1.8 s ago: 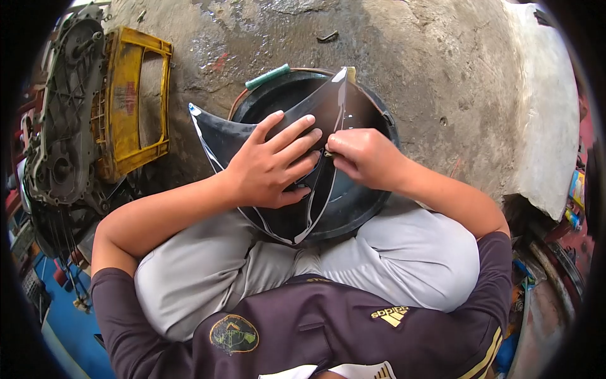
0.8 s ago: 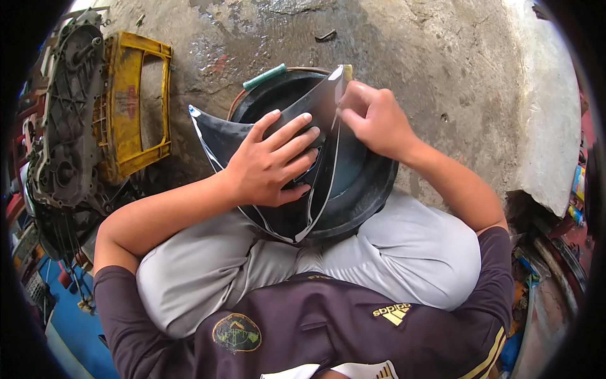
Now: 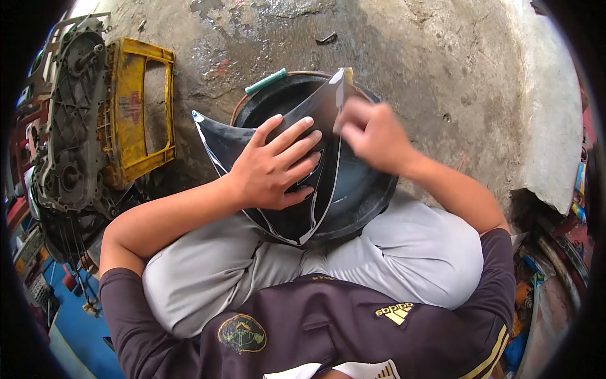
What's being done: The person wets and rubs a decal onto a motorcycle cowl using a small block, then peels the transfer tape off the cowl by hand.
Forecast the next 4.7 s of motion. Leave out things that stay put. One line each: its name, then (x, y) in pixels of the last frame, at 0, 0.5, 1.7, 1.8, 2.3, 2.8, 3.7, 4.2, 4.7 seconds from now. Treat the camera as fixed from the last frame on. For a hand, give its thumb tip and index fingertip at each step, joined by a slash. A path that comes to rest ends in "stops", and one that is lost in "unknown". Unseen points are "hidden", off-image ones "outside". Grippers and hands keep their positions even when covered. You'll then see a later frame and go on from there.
black motorcycle cowl: (288, 159) hidden (288, 159) (288, 159) (289, 160) (286, 164) (293, 198) (289, 182) (285, 180)
small dark rubbing block: (337, 130) (333, 145) (340, 113) (333, 147) (337, 127) (343, 111) (456, 170) (430, 222) (422, 273)
right hand: (347, 129)/(345, 126) (340, 145)/(339, 141) (349, 118)/(348, 112) (340, 147)/(339, 141) (343, 134)/(343, 125) (349, 113)/(348, 109) (461, 179)/(459, 160) (437, 231)/(434, 210) (413, 289)/(419, 264)

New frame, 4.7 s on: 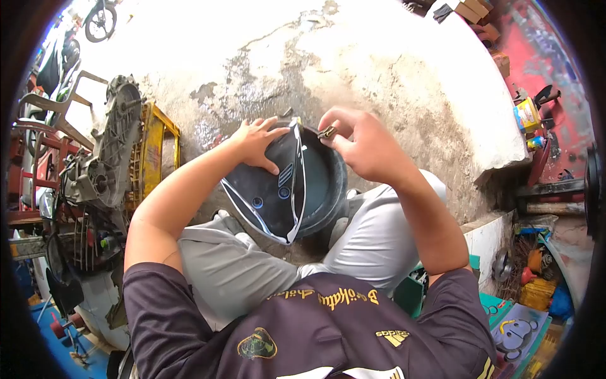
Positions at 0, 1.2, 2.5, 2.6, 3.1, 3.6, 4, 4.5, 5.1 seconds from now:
small dark rubbing block: (327, 133) (293, 200) (293, 205) (293, 204) (295, 196) (294, 199) (295, 202) (296, 191) (295, 197)
left hand: (271, 174)/(288, 128) (285, 180)/(296, 150) (282, 181)/(295, 151) unknown
right hand: (327, 140)/(326, 134) (297, 200)/(298, 198) (297, 207)/(299, 203) (298, 206)/(298, 202) (298, 199)/(300, 195) (297, 202)/(299, 199) (297, 201)/(300, 201) (296, 195)/(300, 193) (297, 196)/(301, 195)

